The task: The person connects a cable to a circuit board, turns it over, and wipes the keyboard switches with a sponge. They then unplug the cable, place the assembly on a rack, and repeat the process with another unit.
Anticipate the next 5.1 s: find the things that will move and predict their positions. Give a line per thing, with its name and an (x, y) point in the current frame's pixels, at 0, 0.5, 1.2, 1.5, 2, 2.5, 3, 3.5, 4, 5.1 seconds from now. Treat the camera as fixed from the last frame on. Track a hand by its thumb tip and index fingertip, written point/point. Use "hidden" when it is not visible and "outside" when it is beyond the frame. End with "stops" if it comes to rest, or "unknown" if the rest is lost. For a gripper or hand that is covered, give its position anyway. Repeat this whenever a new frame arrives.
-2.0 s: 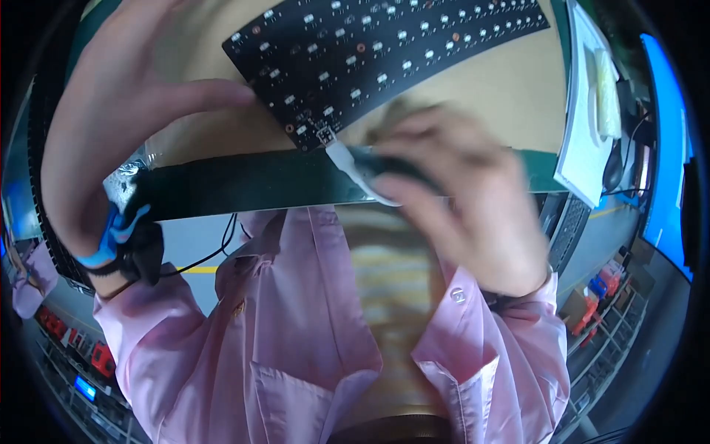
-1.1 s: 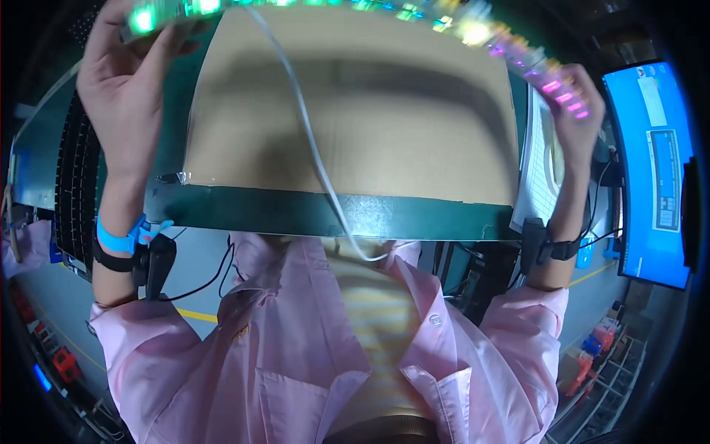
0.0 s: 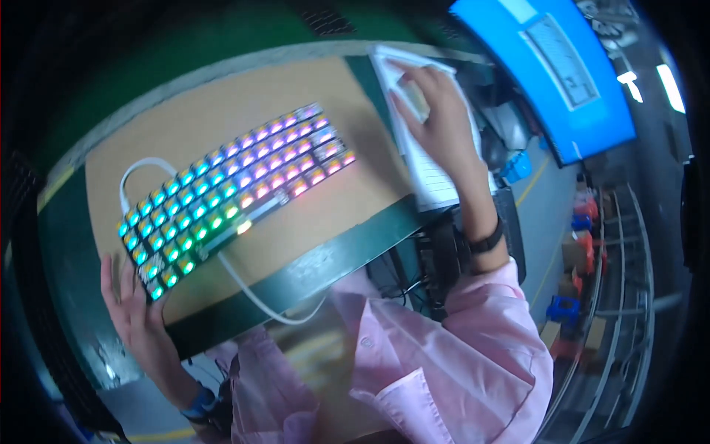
black circuit board (first): hidden hidden hidden hidden hidden hidden hidden (232, 158) (214, 120) (122, 56)
keyboard switch plate: (233, 189) (233, 189) (233, 189) (233, 189) (233, 189) (233, 214) (237, 219) (231, 210) (224, 199) (224, 199)
white USB cable: (250, 294) (250, 294) (250, 294) (250, 294) (250, 294) (250, 294) (250, 294) (250, 294) (250, 294) (416, 258)
pale yellow sponge: (415, 98) (407, 63) (212, 101) (272, 105) (415, 116) (456, 114) stops
left hand: (135, 287)/(108, 256) (153, 286)/(117, 236) (159, 290)/(115, 234) (160, 295)/(110, 237) (158, 288)/(112, 234) (176, 321)/(125, 261) (139, 309)/(123, 305) (146, 214)/(134, 228) (183, 205)/(149, 90) (119, 73)/(93, 61)
right hand: (391, 99)/(394, 64) (395, 84)/(420, 49) (237, 169)/(238, 112) (286, 132)/(286, 100) (406, 136)/(414, 114) (371, 168)/(370, 105) (364, 165)/(372, 97) (324, 85)/(325, 36) (310, 186)/(299, 163) (395, 155)/(377, 167)

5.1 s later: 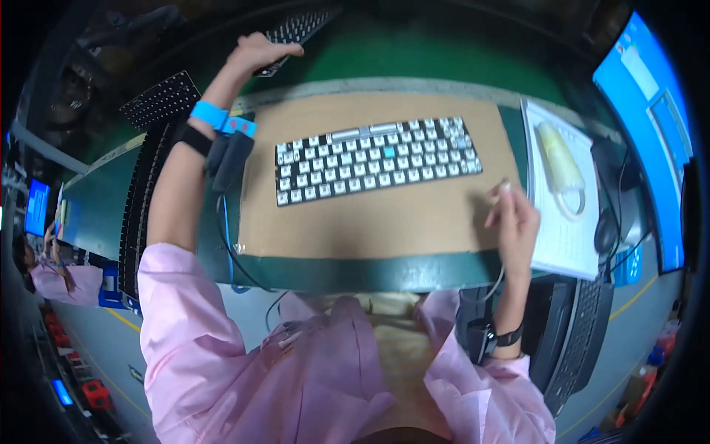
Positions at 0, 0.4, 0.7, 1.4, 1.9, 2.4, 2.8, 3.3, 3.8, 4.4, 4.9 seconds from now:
black circuit board (first): (295, 36) (314, 47) (314, 47) (314, 47) (314, 47) hidden hidden hidden hidden hidden hidden
black circuit board (second): (160, 100) (160, 100) (160, 100) (169, 105) (212, 59) (380, 145) (376, 146) (373, 151) (372, 154) (385, 160) (390, 174)
white USB cable: (496, 283) (504, 297) (512, 300) (513, 290) (495, 284) (511, 251) (500, 149) (503, 150) (509, 195) (510, 254) (521, 171)
left hand: (286, 49)/(261, 29) (346, 15)/outside (141, 92)/(121, 61) (168, 120)/(152, 77) (207, 62)/outside (352, 182)/(357, 109) (332, 185)/(356, 120) (360, 194)/(373, 114) (332, 211)/(340, 124) (328, 193)/(352, 121) (322, 202)/(350, 131)
right hand: (504, 187)/(487, 195) (516, 203)/(503, 210) (525, 206)/(511, 213) (521, 211)/(509, 222) (501, 182)/(486, 193) (519, 178)/(501, 182) (478, 148)/(484, 144) (478, 151)/(485, 142) unknown

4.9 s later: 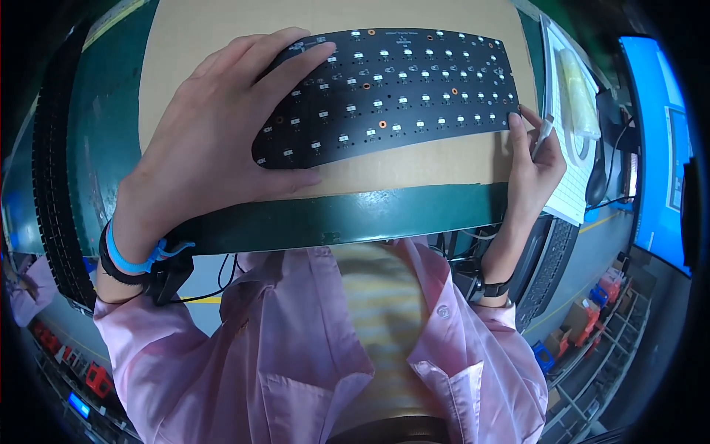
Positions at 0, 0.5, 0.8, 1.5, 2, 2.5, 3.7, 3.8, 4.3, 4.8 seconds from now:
black circuit board (second): (366, 91) (374, 121) (365, 102) (363, 101) (360, 98) (341, 115) (338, 143) (337, 140) stops
white USB cable: (541, 135) (551, 143) (541, 143) (542, 145) (539, 143) (349, 229) (345, 226) (345, 224) (344, 224) (344, 218)
left hand: (281, 160)/(331, 48) (294, 181)/(335, 69) (293, 168)/(335, 57) (286, 177)/(331, 59) (288, 170)/(332, 55) (318, 204)/(397, 68) (323, 227)/(401, 94) (320, 227)/(397, 97) (304, 231)/(378, 100) (287, 223)/(356, 95)
right hand: (513, 117)/(519, 107) (523, 122)/(531, 111) (514, 124)/(527, 111) (516, 126)/(528, 112) (519, 122)/(527, 107) (361, 237)/(349, 255) (351, 244)/(352, 256) (353, 240)/(354, 253) (349, 245)/(362, 252) (353, 230)/(356, 251)

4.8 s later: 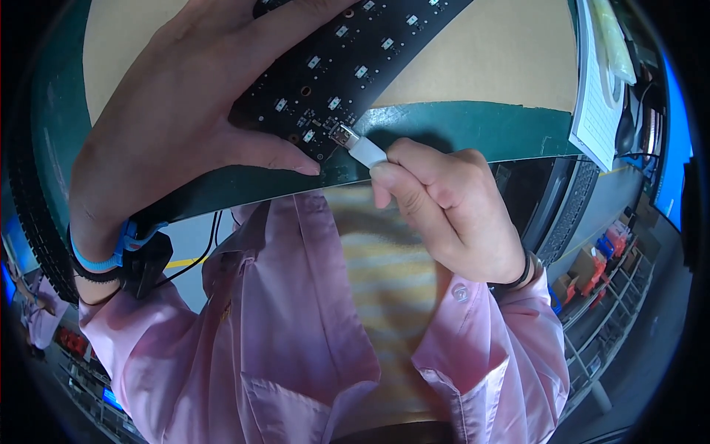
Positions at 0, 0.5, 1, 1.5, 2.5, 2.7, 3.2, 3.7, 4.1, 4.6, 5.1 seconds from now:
black circuit board (second): (357, 44) (348, 13) outside outside hidden hidden hidden hidden hidden hidden hidden
keyboard switch plate: hidden hidden outside outside hidden hidden hidden hidden hidden hidden (465, 4)
white USB cable: (368, 154) (333, 130) (408, 193) stops
pale yellow sponge: (614, 40) (614, 40) (614, 40) (614, 40) (614, 40) outside (142, 6) hidden outside outside (593, 42)
left hand: (293, 168)/outside (289, 111)/outside (165, 74)/(146, 41) (51, 167)/(23, 156) (74, 239)/(63, 72) (20, 205)/(85, 43) (23, 183)/(85, 80) (23, 189)/(83, 82) unknown
right hand: (383, 169)/(386, 196) (353, 156)/(358, 169) outside unknown

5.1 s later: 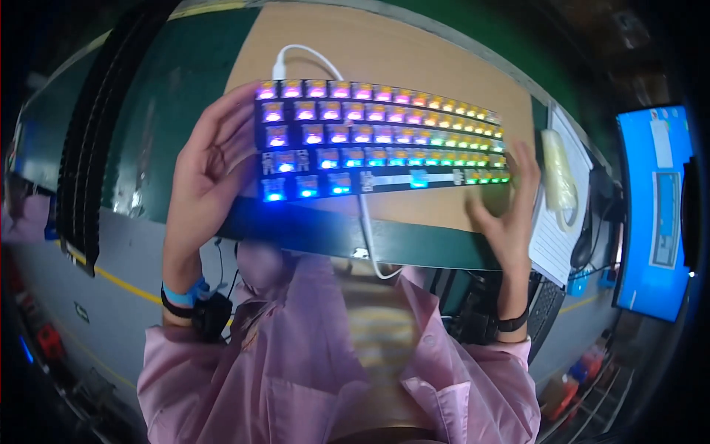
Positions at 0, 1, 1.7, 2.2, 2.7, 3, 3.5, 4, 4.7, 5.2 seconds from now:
black circuit board (second): hidden (412, 104) outside hidden hidden hidden (542, 220) stops
keyboard switch plate: (383, 135) hidden (410, 93) stops
white USB cable: (368, 233) (368, 233) (405, 235) (400, 207) (637, 187) hidden (622, 75) (582, 92) (575, 127) (580, 123)
long black slotted rack: (94, 144) (94, 144) (94, 144) (94, 144) (94, 144) (94, 144) (94, 144) (94, 144) (94, 144) (108, 51)
left hand: (257, 161)/(250, 86) (329, 131)/(417, 92) unknown
right hand: (474, 195)/(503, 139) (430, 194)/(448, 183) (425, 84)/(402, 90) (530, 76)/(486, 77) unknown

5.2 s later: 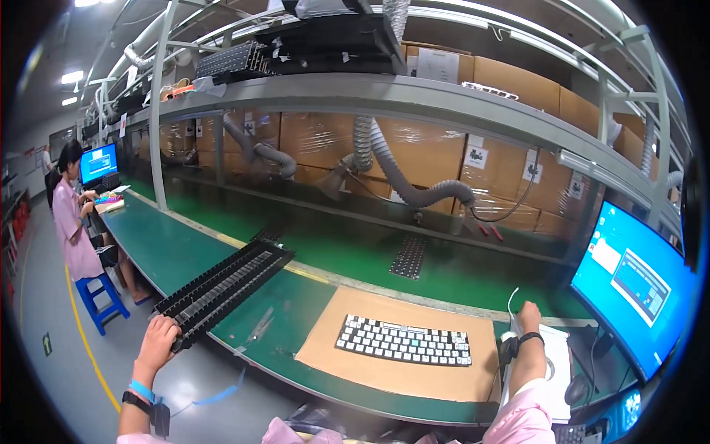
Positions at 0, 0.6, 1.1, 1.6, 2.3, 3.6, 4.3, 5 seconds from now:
white USB cable: (510, 305) (512, 302) (511, 303) (510, 303) (510, 304) hidden (301, 290) hidden
long black slotted rack: (225, 291) (169, 238) outside outside (286, 13) hidden hidden hidden
left hand: (175, 348)/(177, 334) (96, 338)/(71, 322) unknown
right hand: (523, 312)/(523, 309) (521, 310)/(523, 305) (522, 312)/(523, 307) (520, 313)/(521, 309) (518, 313)/(520, 310) (536, 286)/(538, 276) (313, 195)/(294, 174) unknown

